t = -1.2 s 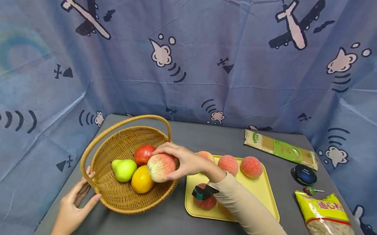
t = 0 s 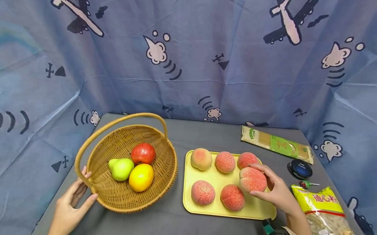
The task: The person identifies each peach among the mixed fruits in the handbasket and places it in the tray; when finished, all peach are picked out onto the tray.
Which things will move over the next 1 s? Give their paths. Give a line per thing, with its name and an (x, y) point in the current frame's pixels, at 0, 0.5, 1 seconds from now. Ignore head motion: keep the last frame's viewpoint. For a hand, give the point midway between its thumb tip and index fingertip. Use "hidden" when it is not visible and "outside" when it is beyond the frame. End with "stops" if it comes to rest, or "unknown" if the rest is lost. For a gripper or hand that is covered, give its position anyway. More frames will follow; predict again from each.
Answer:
pink and cream peach: (253, 180) (265, 196) (260, 197)
right hand: (256, 177) (265, 190) (261, 191)

